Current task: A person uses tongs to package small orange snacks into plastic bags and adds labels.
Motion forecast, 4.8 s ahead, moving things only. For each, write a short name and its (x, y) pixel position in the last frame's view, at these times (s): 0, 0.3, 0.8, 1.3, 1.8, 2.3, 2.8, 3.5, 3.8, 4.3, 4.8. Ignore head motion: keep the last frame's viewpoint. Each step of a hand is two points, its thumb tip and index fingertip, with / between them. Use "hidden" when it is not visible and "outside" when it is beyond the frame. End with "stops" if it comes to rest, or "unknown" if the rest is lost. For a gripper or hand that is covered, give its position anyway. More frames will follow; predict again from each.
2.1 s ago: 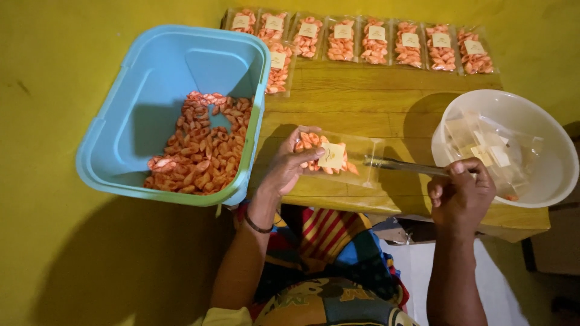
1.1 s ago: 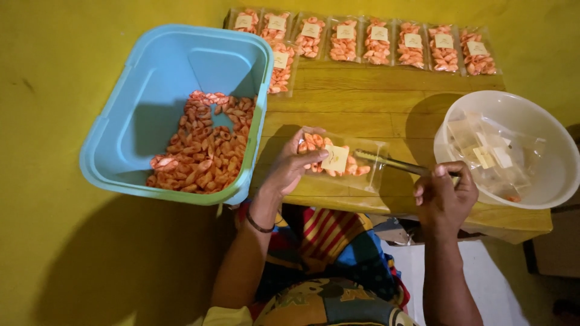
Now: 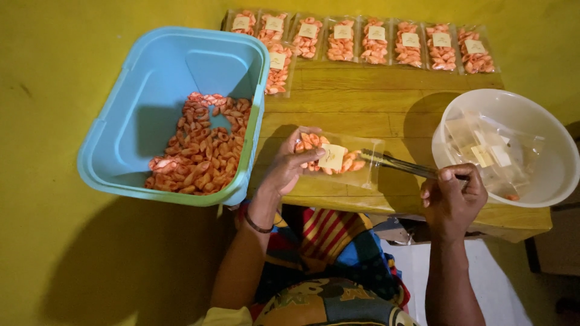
metal tongs: (415, 168) (420, 172) (410, 173) (403, 170) (416, 171) (455, 143) (242, 98) (190, 131) (194, 135) (306, 80) (411, 132)
clear labeled snack bag: (337, 158) (336, 158) (339, 161) (339, 161) (337, 157) (332, 152) (317, 137) (314, 145) (315, 145) (324, 134) (326, 134)
small bunch of orange snacks: hidden hidden hidden hidden hidden hidden hidden hidden hidden (245, 86) (378, 103)
left hand: (321, 154)/(321, 133) (321, 153)/(319, 132) (323, 157)/(323, 133) (329, 154)/(322, 132) (321, 153)/(320, 132) (316, 151)/(312, 131) (300, 157)/(294, 123) (310, 152)/(307, 138) (304, 163)/(305, 162) (301, 143)/(301, 127) (301, 144)/(299, 128)
right hand: (447, 172)/(451, 175) (457, 174)/(460, 178) (445, 174)/(449, 179) (429, 175)/(433, 179) (448, 175)/(452, 180) (503, 151)/(510, 154) (255, 91)/(260, 88) (180, 137)/(203, 133) (188, 140)/(216, 131) (319, 80)/(332, 89) (437, 145)/(430, 157)

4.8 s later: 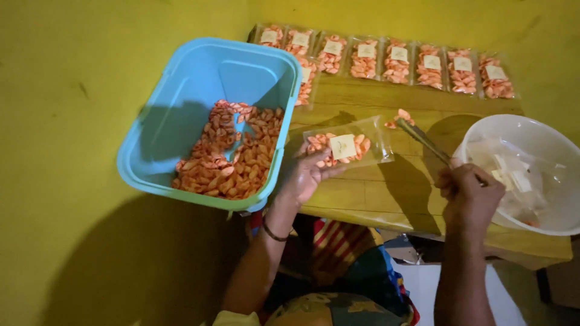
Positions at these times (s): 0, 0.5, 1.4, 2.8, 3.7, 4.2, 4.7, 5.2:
metal tongs: (433, 149) (422, 157) (421, 164) (431, 177) (471, 207) (462, 196) (433, 191) (436, 198)
clear labeled snack bag: (348, 146) (347, 145) (347, 149) (351, 153) (352, 147) (352, 149) (352, 156) (353, 165)
small bunch of orange snacks: (401, 119) (391, 125) (389, 136) (384, 151) (375, 149) (378, 150) hidden hidden
orange snack piece: hidden hidden hidden hidden (451, 175) (422, 161) (390, 157) (387, 175)
left hand: (323, 154)/(321, 138) (323, 151)/(320, 135) (323, 152)/(315, 131) (326, 155)/(327, 137) (325, 151)/(327, 149) (326, 151)/(325, 141) (329, 152)/(328, 140) (331, 153)/(336, 146)
right hand: (460, 163)/(452, 174) (442, 172)/(433, 181) (443, 178)/(437, 185) (447, 188)/(443, 192) (476, 226)/(489, 224) (473, 211)/(465, 221) (441, 205)/(450, 212) (453, 217)/(462, 211)

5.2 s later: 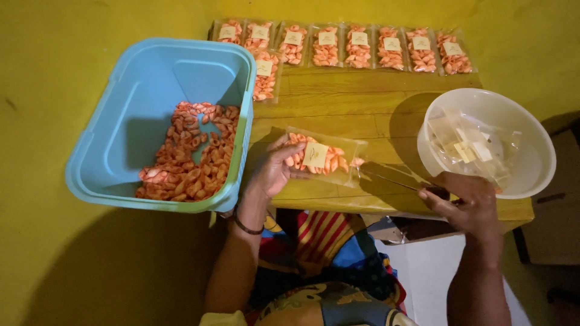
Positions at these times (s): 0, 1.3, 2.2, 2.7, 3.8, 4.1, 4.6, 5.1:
metal tongs: (403, 179) (389, 181) (393, 178) (396, 173) (415, 146) (350, 127) (165, 110) (167, 116)
clear labeled snack bag: (322, 156) (311, 153) (314, 153) (316, 151) (299, 131) (300, 132) (302, 137) (294, 140)
orange snack piece: (357, 162) (341, 157) (342, 156) hidden hidden hidden hidden hidden
left hand: (298, 146)/(303, 139) (294, 139)/(293, 137) (291, 147)/(299, 138) (291, 147)/(296, 134) (273, 138)/(284, 130) (276, 143)/(283, 132) (281, 153)/(278, 149) (270, 158)/(265, 145)
right hand: (420, 195)/(428, 188) (398, 195)/(405, 186) (408, 192)/(412, 170) (402, 185)/(405, 166) (428, 168)/(431, 156) (369, 152)/(371, 136) (167, 106)/(166, 93) (179, 116)/(186, 116)

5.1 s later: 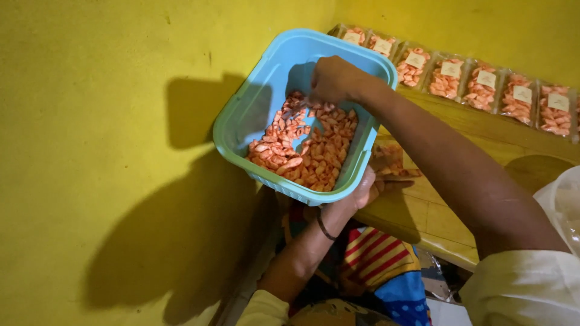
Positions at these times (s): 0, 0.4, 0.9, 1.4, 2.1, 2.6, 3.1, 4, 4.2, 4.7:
metal tongs: (304, 102) (307, 103) (411, 104) (531, 205) (513, 216) (485, 222) (481, 220) (479, 217) (479, 215) (479, 223)
clear labeled snack bag: (394, 160) (395, 162) (418, 162) (425, 163) (430, 174) (424, 171) (424, 166) (419, 166) stops
orange snack piece: hidden hidden (370, 91) (493, 174) (465, 193) (441, 195) hidden hidden hidden hidden
left hand: (363, 169)/(361, 155) (364, 168)/(357, 168) (392, 163)/(389, 157) (394, 163)/(394, 151) (406, 164)/(399, 147) (408, 156)/(419, 142) (407, 149)/(434, 144) (419, 155)/(419, 141) (426, 159)/(423, 148) (425, 163)/(430, 153)
right hand: (314, 107)/(318, 108) (314, 105)/(324, 104) (423, 118)/(428, 107) (541, 223)/(547, 209) (527, 239)/(526, 216) (492, 239)/(492, 219) (488, 241)/(492, 215) (489, 239)/(495, 217) (481, 230)/(487, 217) (478, 238)/(486, 222)

